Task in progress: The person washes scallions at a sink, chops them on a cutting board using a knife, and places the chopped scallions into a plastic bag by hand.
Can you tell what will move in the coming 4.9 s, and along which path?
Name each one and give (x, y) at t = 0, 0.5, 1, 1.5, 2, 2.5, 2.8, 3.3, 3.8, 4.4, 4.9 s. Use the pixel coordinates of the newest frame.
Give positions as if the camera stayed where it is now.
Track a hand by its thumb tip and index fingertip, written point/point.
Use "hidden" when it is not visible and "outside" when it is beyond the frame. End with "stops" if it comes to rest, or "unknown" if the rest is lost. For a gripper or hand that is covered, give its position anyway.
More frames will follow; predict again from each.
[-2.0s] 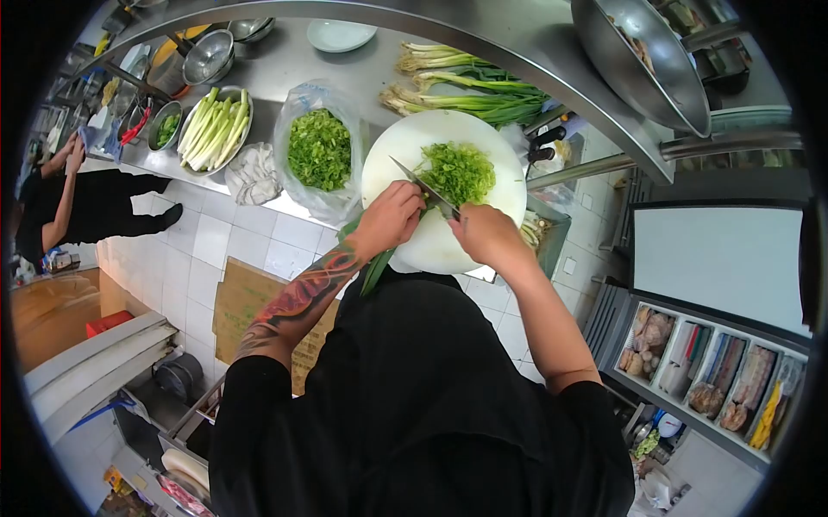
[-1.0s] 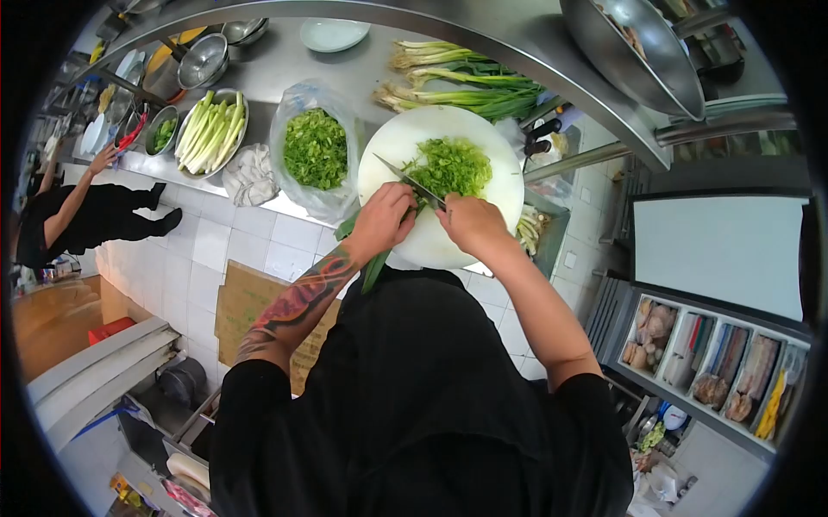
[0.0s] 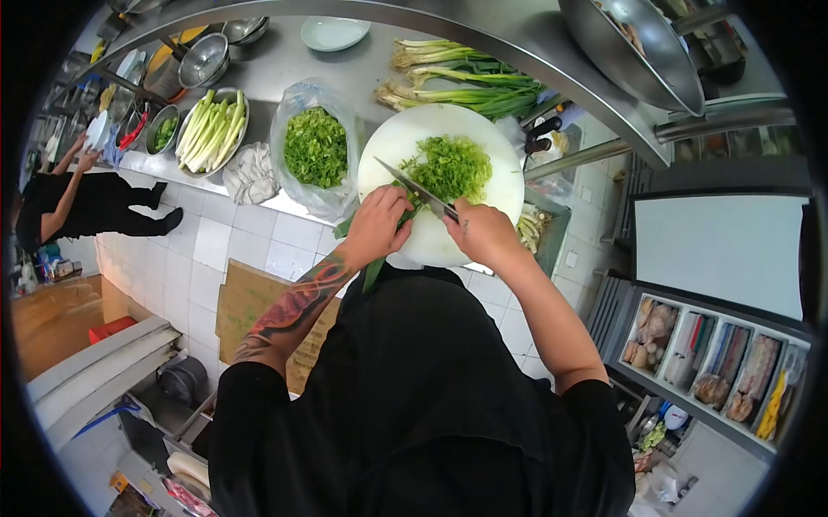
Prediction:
kitchen knife: (419, 190) (412, 192) (409, 193) (443, 182) (433, 189) (420, 177) (422, 182) (426, 176) (424, 192) (410, 183) (405, 182)
right hand: (448, 216)/(464, 214) (438, 219)/(451, 220) (434, 216)/(448, 219) (464, 209)/(476, 207) (465, 219)/(474, 216) (454, 207)/(460, 208) (450, 207)/(459, 207) (451, 204)/(465, 204) (453, 224)/(465, 223) (442, 208)/(450, 212) (436, 210)/(448, 211)

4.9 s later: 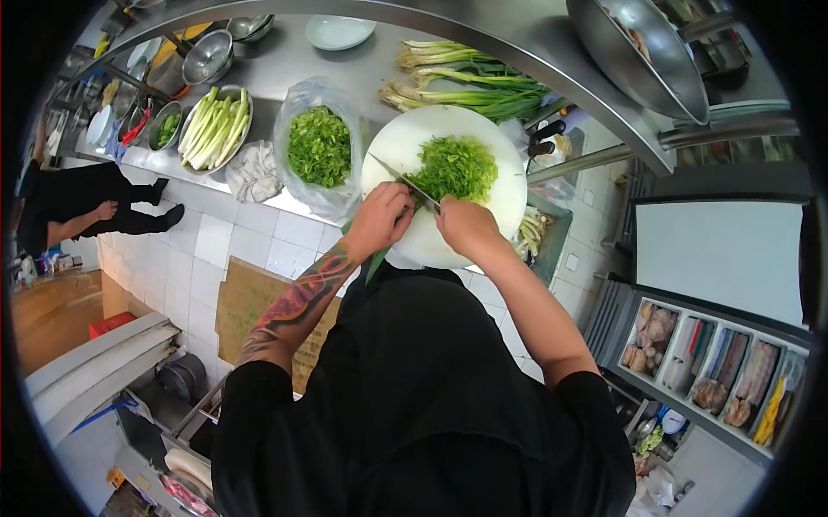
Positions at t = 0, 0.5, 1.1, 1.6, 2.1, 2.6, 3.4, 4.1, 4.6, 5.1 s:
kitchen knife: (409, 184) (419, 194) (409, 191) (408, 192) (442, 182) (441, 192) (441, 189) (440, 190) (431, 185) (446, 183)
bunch of scallion greens: (380, 227) (381, 229) (380, 233) (379, 233) (390, 226) (390, 222) (392, 213) stops
right hand: (439, 212)/(451, 213) (448, 218)/(461, 216) (441, 216)/(448, 216) (432, 214)/(444, 214) (460, 209)/(473, 208) (461, 217)/(475, 214) (463, 221)/(476, 219) (461, 225)/(472, 221) (453, 218)/(465, 215) (465, 219)/(476, 216)

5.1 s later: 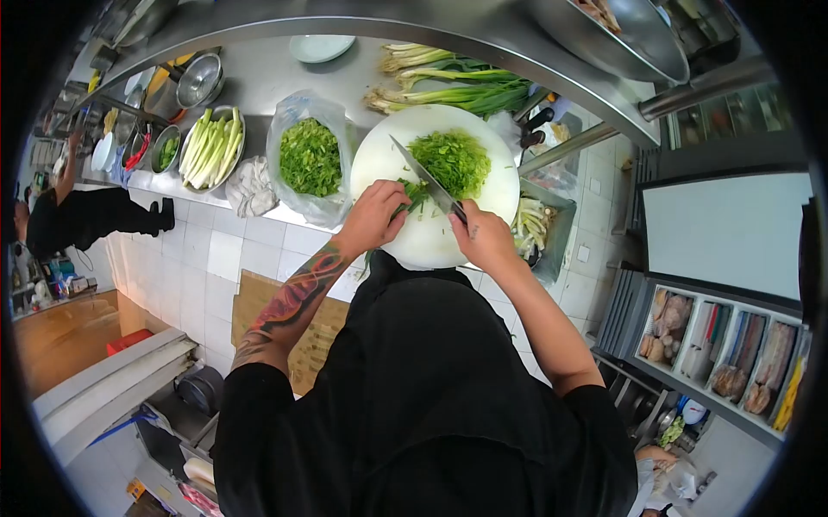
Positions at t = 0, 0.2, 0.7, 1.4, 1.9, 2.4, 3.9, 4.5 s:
kitchen knife: (431, 182) (418, 190) (408, 184) (407, 187) (403, 185) (402, 187) (392, 192) (430, 183)
left hand: (402, 209)/(406, 198) (402, 211)/(405, 199) (400, 211)/(404, 199) (400, 210)/(403, 200) (399, 209)/(399, 200) (398, 210)/(397, 204) stops
right hand: (452, 216)/(464, 213) (450, 226)/(463, 222) (439, 210)/(451, 209) (435, 211)/(448, 209) (430, 210)/(443, 208) (429, 212)/(442, 210) (421, 218)/(433, 216) (452, 207)/(465, 205)

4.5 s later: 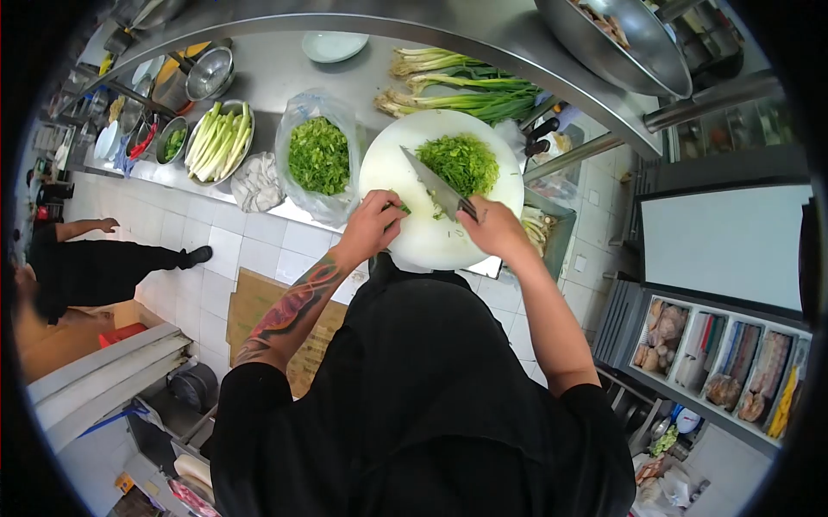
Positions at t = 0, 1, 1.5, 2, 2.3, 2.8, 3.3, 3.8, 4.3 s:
kitchen knife: (439, 186) (422, 184) (418, 186) (416, 186) (409, 185) (405, 185) (404, 190) (409, 186) (401, 198)
right hand: (459, 210)/(472, 209) (448, 212)/(459, 213) (441, 212)/(456, 212) (436, 210)/(450, 210) (436, 212)/(449, 212) (433, 211)/(445, 213) (430, 217)/(443, 217) (433, 211)/(448, 209) (426, 221)/(438, 218)

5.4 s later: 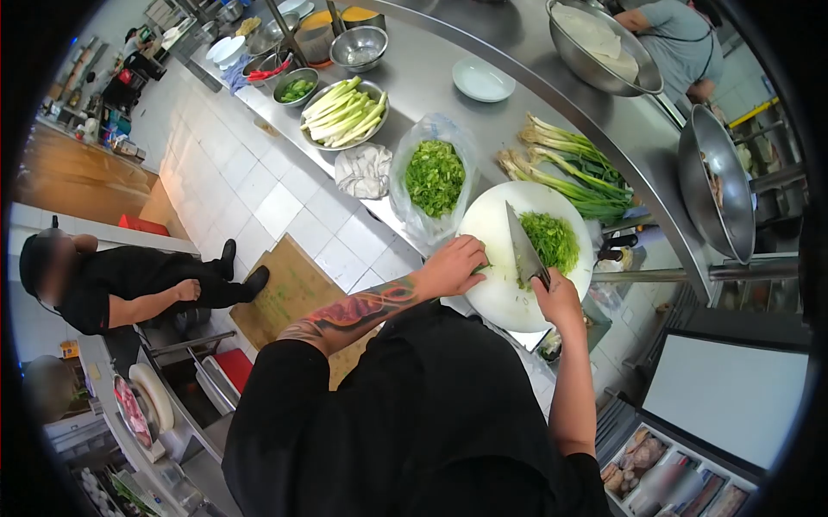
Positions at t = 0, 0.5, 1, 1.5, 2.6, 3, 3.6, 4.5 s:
kitchen knife: (525, 248) (526, 251) (507, 240) (503, 240) (508, 240) (506, 250) (497, 244) (518, 244)
bunch of scallion greens: (474, 266) (492, 255) (488, 254) (484, 253) (485, 253) (483, 256) (481, 252) (495, 252)
left hand: (479, 270)/(482, 263) (497, 258)/(504, 252) (492, 257)/(498, 252) (489, 259)/(493, 254) (490, 259)/(492, 254) (485, 262)/(486, 256) (482, 261)/(482, 257) (495, 257)/(498, 251)
right hand: (531, 277)/(541, 279) (534, 283)/(544, 285) (520, 276)/(530, 280) (515, 273)/(525, 277) (518, 270)/(531, 274) (515, 281)/(528, 285) (510, 275)/(523, 279) (526, 274)/(538, 278)

